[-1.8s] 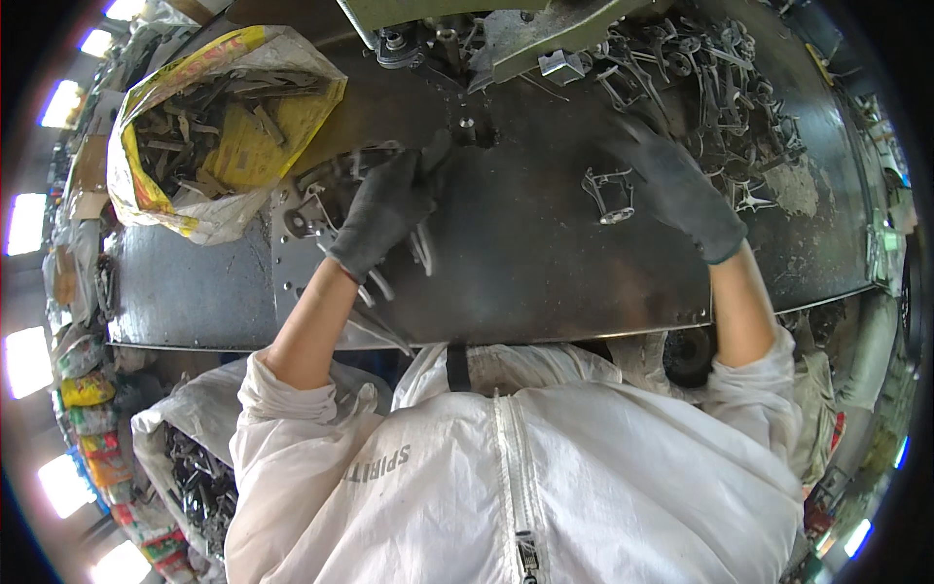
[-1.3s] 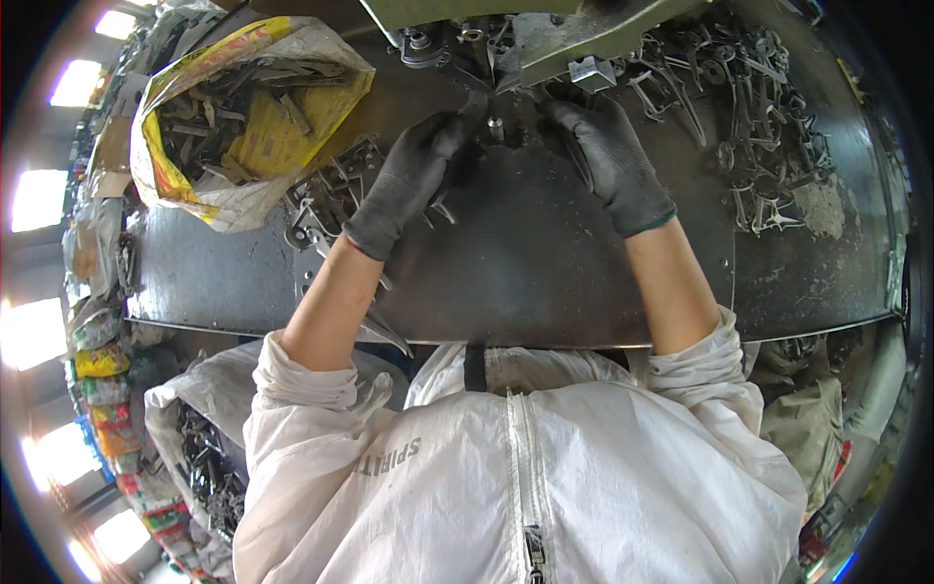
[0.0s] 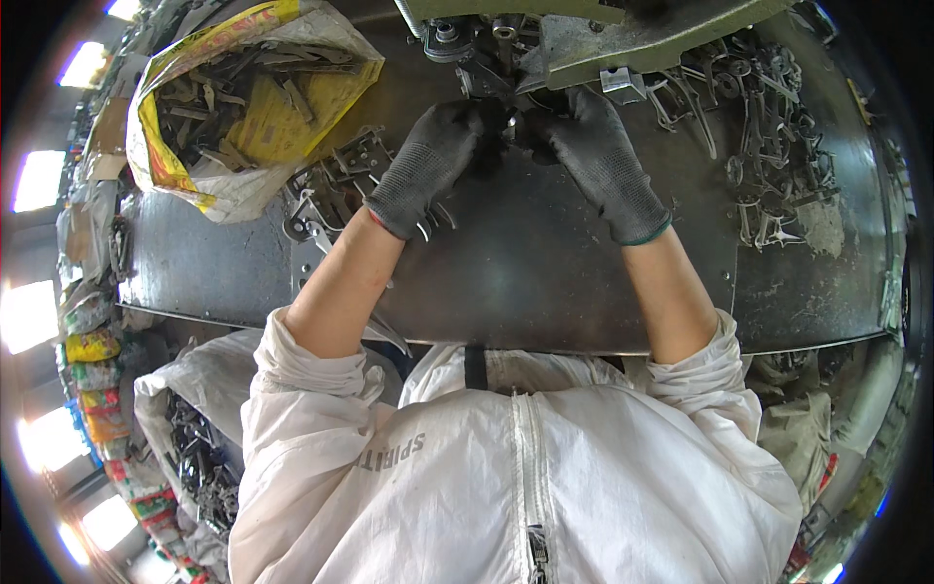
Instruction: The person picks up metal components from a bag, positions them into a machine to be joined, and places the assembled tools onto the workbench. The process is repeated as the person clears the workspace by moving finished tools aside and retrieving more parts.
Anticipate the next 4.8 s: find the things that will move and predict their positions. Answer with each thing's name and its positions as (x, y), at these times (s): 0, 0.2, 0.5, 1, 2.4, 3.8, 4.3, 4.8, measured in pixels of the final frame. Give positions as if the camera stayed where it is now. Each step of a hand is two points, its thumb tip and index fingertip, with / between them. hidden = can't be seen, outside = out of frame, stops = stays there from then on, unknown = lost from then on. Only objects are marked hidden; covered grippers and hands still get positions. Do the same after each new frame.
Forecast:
metal lever handle: (493, 117) hidden hidden hidden hidden (491, 141) (497, 133) (473, 153)
left hand: (485, 124)/(491, 111) (494, 126)/(503, 135) (496, 134)/(497, 140) (501, 122)/(506, 135) (496, 126)/(496, 126) (494, 121)/(497, 125) (497, 129)/(495, 130) (301, 73)/(282, 82)
right hand: (530, 114)/(535, 100) (523, 132)/(526, 119) (525, 136)/(527, 118) (528, 132)/(530, 117) (519, 142)/(531, 123) (522, 137)/(526, 120) (523, 138)/(526, 120) (520, 120)/(518, 107)

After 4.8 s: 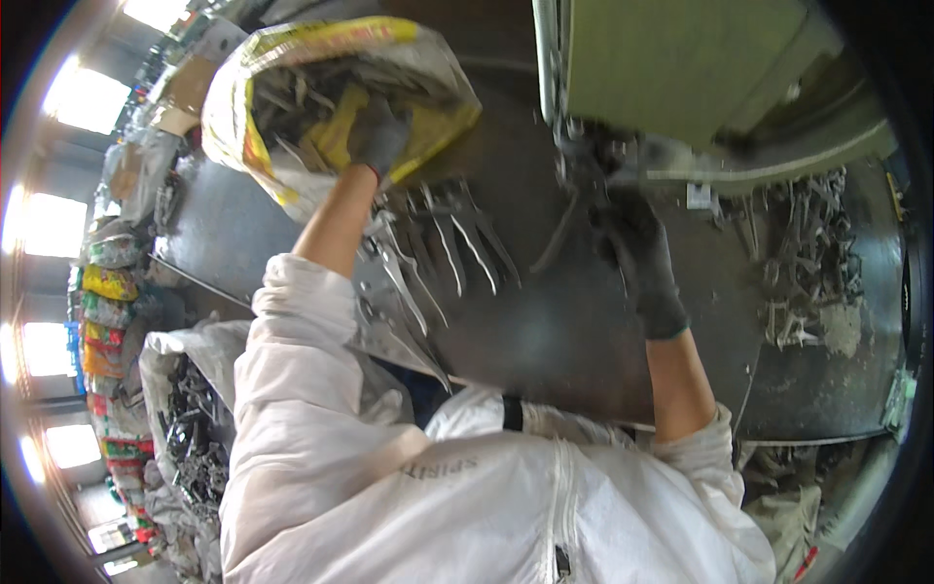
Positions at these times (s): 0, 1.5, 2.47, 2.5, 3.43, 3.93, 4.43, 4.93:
metal locking pliers: (584, 182) (585, 202) (517, 277) stops
metal locking pliers: hidden hidden (824, 245) (826, 241) (698, 234) (584, 194) (583, 203) (598, 215)
metal lever handle: (558, 234) (573, 267) hidden hidden hidden hidden hidden hidden
metal lever handle: hidden (464, 181) (526, 222) (531, 218) (571, 207) (562, 207) (544, 241) (589, 268)
left hand: (409, 110)/(386, 111) (467, 190)/(471, 199) (529, 227)/(530, 234) (535, 225)/(535, 233) (568, 217)/(568, 218) (572, 209)/(578, 216) (366, 142)/(362, 137) (398, 141)/(409, 162)
right hand: (604, 215)/(602, 200) (611, 236)/(609, 222) (803, 264)/(793, 253) (804, 263)/(794, 253) (676, 225)/(672, 208) (605, 234)/(600, 216) (597, 224)/(592, 207) (612, 248)/(607, 230)

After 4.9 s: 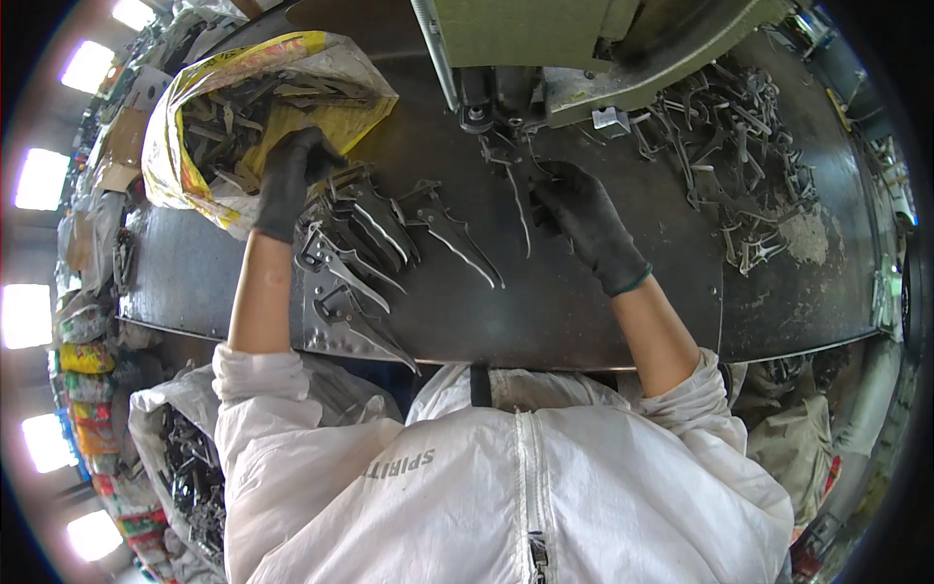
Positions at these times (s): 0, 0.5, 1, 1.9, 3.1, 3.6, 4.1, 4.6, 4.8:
metal locking pliers: (515, 153) (580, 195) (445, 247) (445, 247) (445, 247) (445, 247) hidden hidden hidden
metal locking pliers: hidden hidden (682, 146) (509, 129) (517, 158) (485, 241) stops
metal locking pliers: hidden hidden hidden hidden hidden hidden (609, 150) (515, 135) (509, 130)
metal lever handle: (324, 153) (545, 188) (473, 157) (497, 159) (521, 214) hidden hidden hidden hidden
metal lever handle: hidden hidden hidden hidden hidden (378, 135) (486, 169) (501, 159) (499, 157)
left hand: (319, 133)/(333, 151) (544, 235)/(556, 205) (469, 167)/(472, 184) (497, 158)/(506, 148) (290, 146)/(271, 144) (369, 174)/(382, 165) (481, 177)/(492, 190) (499, 158)/(506, 164) (506, 150)/(511, 153)
right hand: (540, 186)/(534, 172) (586, 207)/(586, 170) (700, 189)/(699, 162) (534, 163)/(528, 145) (546, 186)/(538, 177) (575, 158)/(582, 127) (609, 151)/(608, 139) (547, 160)/(537, 147) (537, 164)/(532, 146)

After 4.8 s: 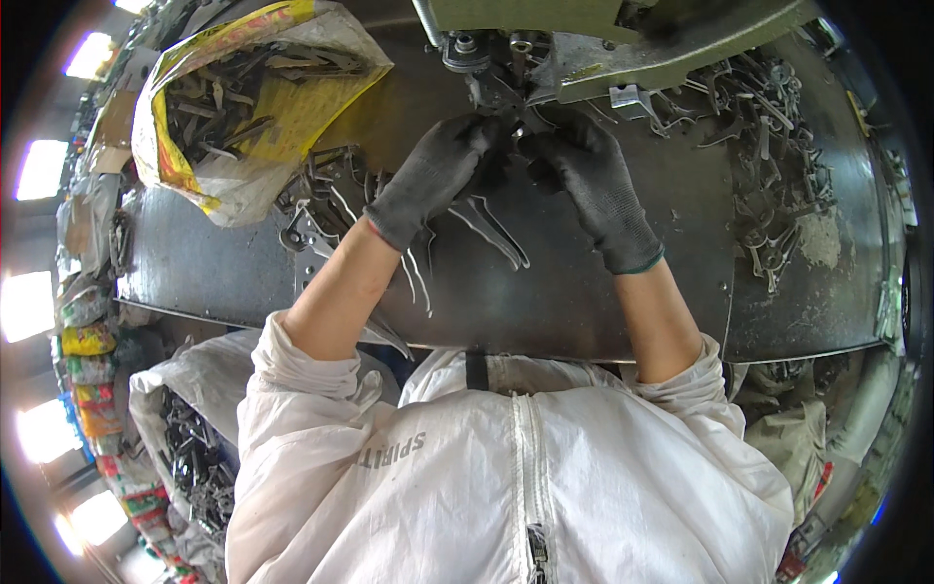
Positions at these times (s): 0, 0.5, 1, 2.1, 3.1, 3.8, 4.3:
metal locking pliers: (508, 102) (501, 105) (513, 114) (513, 125) (438, 188) stops
metal locking pliers: hidden hidden hidden hidden (675, 118) (641, 128) (641, 130)
metal lever handle: (496, 131) (495, 136) (492, 171) (457, 165) hidden hidden hidden
metal lever handle: hidden hidden hidden (303, 97) (561, 199) (565, 179) (585, 198)
left hand: (504, 124)/(511, 127) (497, 141)/(509, 146) (318, 95)/(313, 88) (294, 108)/(294, 85) (537, 201)/(542, 189) (559, 223)/(556, 215) (577, 223)/(565, 226)
right hand: (539, 140)/(534, 120) (537, 150)/(536, 129) (545, 153)/(541, 133) (528, 164)/(524, 148) (685, 152)/(684, 134) (648, 154)/(651, 143) (642, 158)/(653, 140)

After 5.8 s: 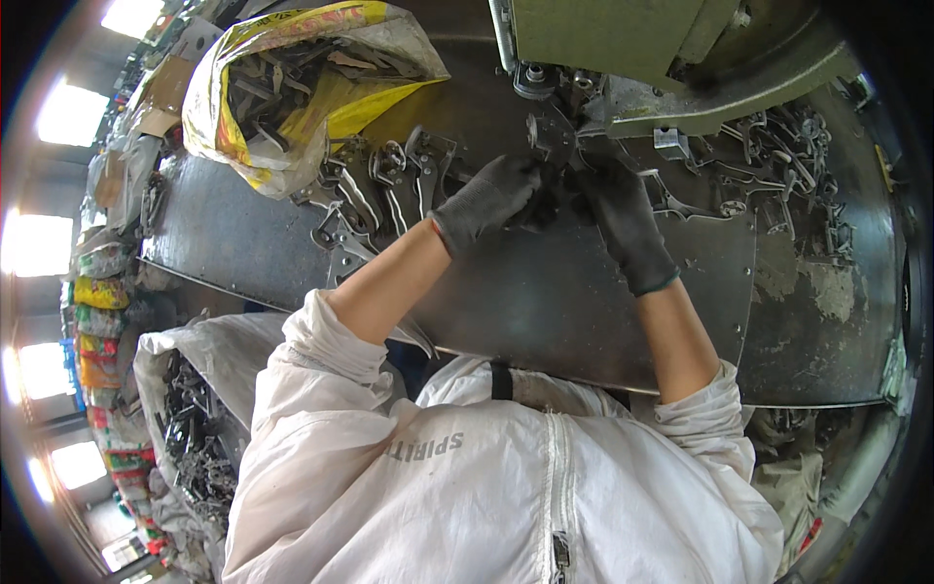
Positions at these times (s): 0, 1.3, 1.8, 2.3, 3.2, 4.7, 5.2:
metal locking pliers: (560, 143) (577, 170) (457, 245) stops
metal locking pliers: (674, 204) (674, 204) (646, 168) (573, 139) (568, 143) (500, 260) (500, 260)
metal locking pliers: hidden hidden hidden hidden hidden (608, 143) (585, 144)
metal lever handle: hidden (554, 178) (524, 159) (553, 158) (538, 194) hidden hidden
metal lever handle: hidden hidden hidden hidden hidden (531, 166) (559, 160)
left hand: (540, 183)/(548, 177) (560, 222)/(555, 209) (522, 167)/(522, 180) (554, 157)/(557, 145) (412, 67)/(420, 63) (534, 180)/(538, 186) (550, 171)/(555, 153)
right hand: (582, 176)/(577, 163) (578, 199)/(579, 185) (654, 204)/(649, 175) (589, 173)/(588, 160) (587, 184)/(586, 172) (618, 142)/(611, 138) (610, 177)/(608, 159)

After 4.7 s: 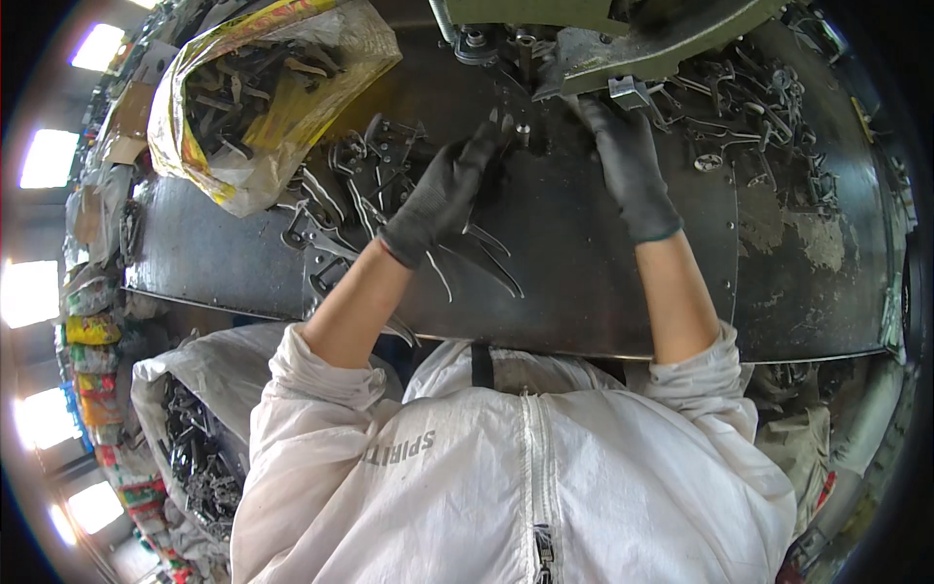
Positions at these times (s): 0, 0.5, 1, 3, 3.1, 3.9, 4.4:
metal locking pliers: (572, 99) (546, 100) (529, 92) (526, 110) (537, 112) (526, 141) (526, 141)
metal lever handle: (496, 134) (526, 125) (517, 121) (503, 182) (516, 185) (464, 186) hidden
metal lever handle: hidden hidden hidden hidden hidden (351, 116) (526, 123)
left hand: (499, 145)/(506, 153) (516, 136)/(521, 118) (520, 112)/(527, 120) (252, 122)/(245, 113) (259, 122)/(251, 114) (349, 116)/(371, 106) (514, 139)/(522, 140)
right hand: (585, 101)/(578, 98) (579, 135)/(576, 118) (558, 141)/(559, 117) (558, 163)/(559, 141) (562, 165)/(564, 144) (653, 76)/(660, 70) (712, 91)/(729, 79)

